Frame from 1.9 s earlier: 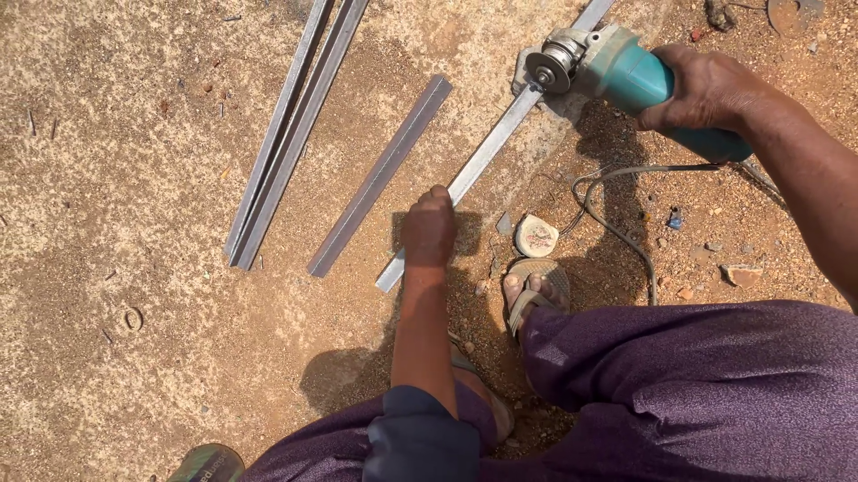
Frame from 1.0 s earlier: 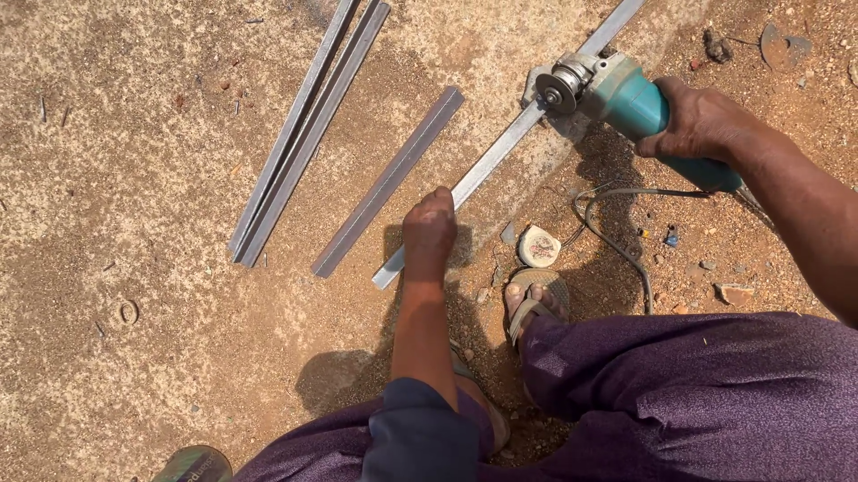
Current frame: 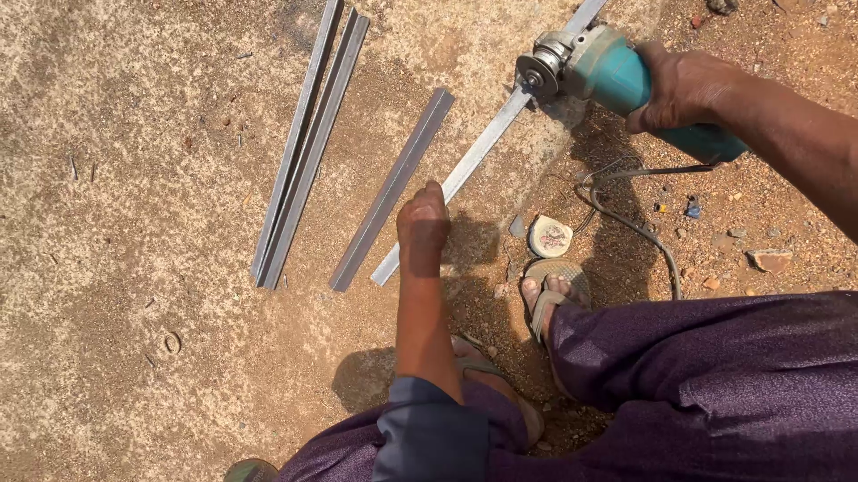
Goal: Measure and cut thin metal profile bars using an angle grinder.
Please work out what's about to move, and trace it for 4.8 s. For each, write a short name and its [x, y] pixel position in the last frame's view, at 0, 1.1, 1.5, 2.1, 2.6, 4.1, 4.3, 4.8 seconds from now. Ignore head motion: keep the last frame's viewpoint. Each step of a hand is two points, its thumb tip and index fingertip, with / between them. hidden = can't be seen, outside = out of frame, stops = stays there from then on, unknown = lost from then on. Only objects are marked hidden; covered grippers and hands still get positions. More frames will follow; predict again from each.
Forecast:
right hand: [631, 131]/[641, 49] [618, 137]/[627, 59] [621, 135]/[631, 64] [615, 134]/[628, 56] [621, 136]/[632, 59] [621, 133]/[626, 58] [617, 134]/[617, 60] [623, 143]/[628, 70]

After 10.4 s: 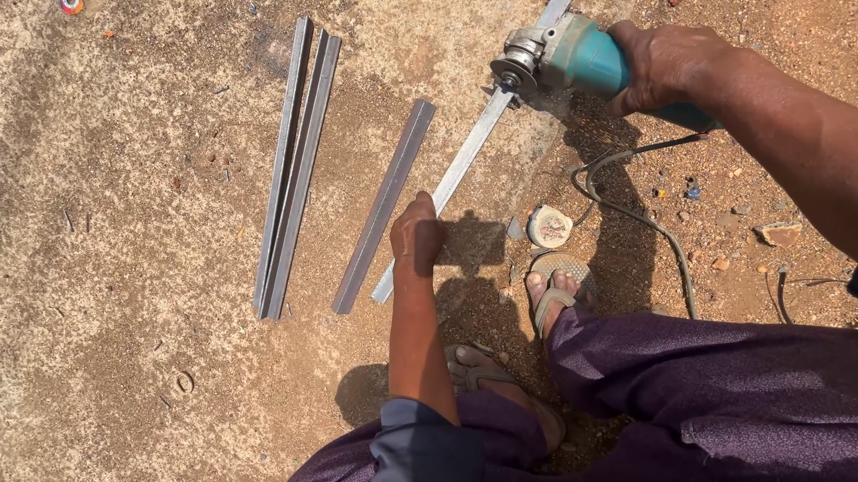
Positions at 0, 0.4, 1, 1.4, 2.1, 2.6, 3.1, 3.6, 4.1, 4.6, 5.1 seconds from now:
teal angle grinder: [593, 60] [599, 59] [613, 58] [613, 58] [614, 58] [613, 58] [607, 55] [597, 52] [617, 54] stops
left hand: [422, 221]/[425, 203] [426, 223]/[427, 206] [441, 215]/[421, 195] [445, 211]/[428, 198] [450, 207]/[435, 200] [444, 204]/[437, 201] [448, 205]/[435, 199] [432, 209]/[435, 200] stops
right hand: [616, 120]/[619, 39] [618, 118]/[619, 40] [630, 110]/[630, 24] [629, 114]/[627, 26] [628, 114]/[630, 30] [630, 113]/[630, 30] [625, 111]/[624, 26] [617, 105]/[616, 26] [635, 110]/[636, 29] stops

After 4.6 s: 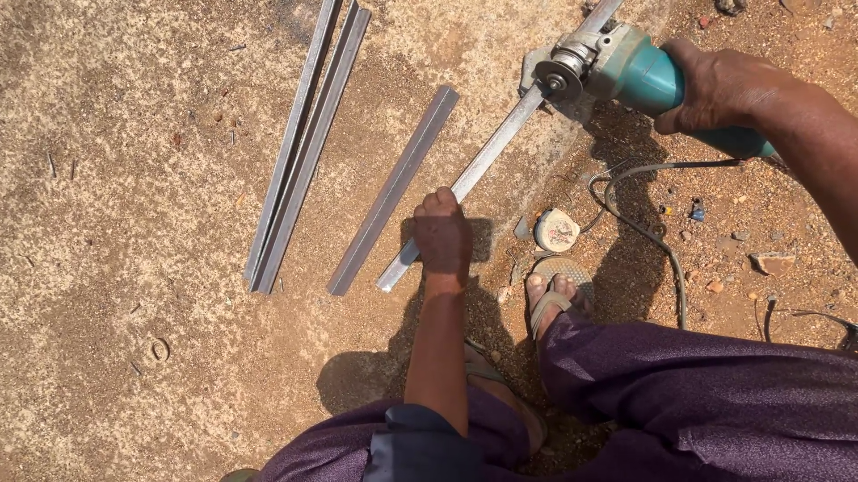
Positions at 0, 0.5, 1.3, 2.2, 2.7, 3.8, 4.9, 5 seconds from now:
left hand: [440, 205]/[444, 198] [443, 204]/[446, 200] [448, 206]/[447, 198] [455, 208]/[446, 200] [450, 207]/[447, 201] [454, 207]/[450, 202] stops

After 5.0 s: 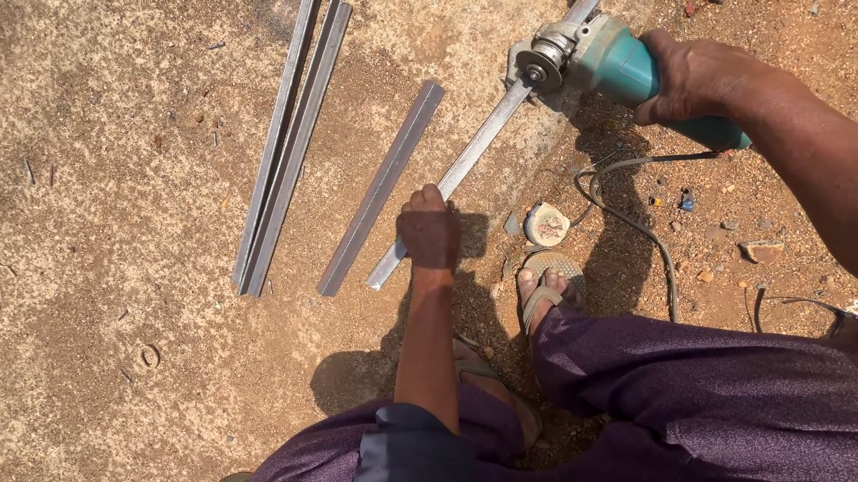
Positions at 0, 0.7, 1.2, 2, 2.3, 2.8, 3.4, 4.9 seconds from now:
teal angle grinder: [625, 68] [620, 66] [625, 68] [622, 68] [618, 67] [627, 76] [633, 78] [650, 71]
shiny metal profile bar: [448, 185] [450, 182] [449, 184] [450, 184] [450, 184] [454, 186] [428, 175] [406, 271]
left hand: [446, 202]/[437, 197] [446, 202]/[437, 196] [444, 201]/[436, 196] [448, 203]/[435, 194] [449, 204]/[438, 195] [445, 202]/[443, 202] [431, 197]/[417, 175] [381, 232]/[353, 218]
right hand: [638, 124]/[645, 46] [633, 123]/[643, 36] [636, 126]/[644, 43] [633, 125]/[648, 46] [629, 125]/[643, 44] [624, 127]/[649, 51] [631, 133]/[654, 53] [643, 120]/[678, 47]

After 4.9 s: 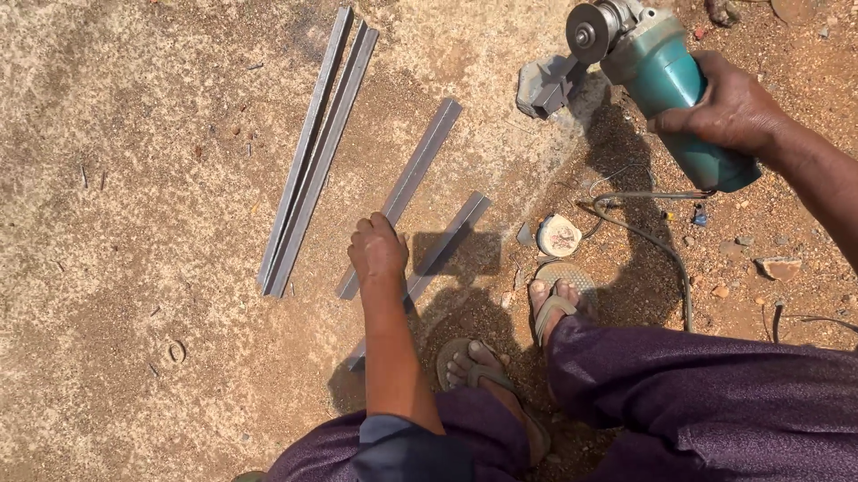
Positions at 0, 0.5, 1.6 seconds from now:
teal angle grinder: [664, 83] [716, 91] [826, 148]
short gray metal profile bar: [399, 197] [423, 161] [615, 33]
left hand: [401, 234]/[375, 221] [429, 186]/[413, 176] [598, 51]/[590, 56]
right hand: [657, 129]/[691, 60] [691, 125]/[737, 72] [790, 187]/[855, 146]

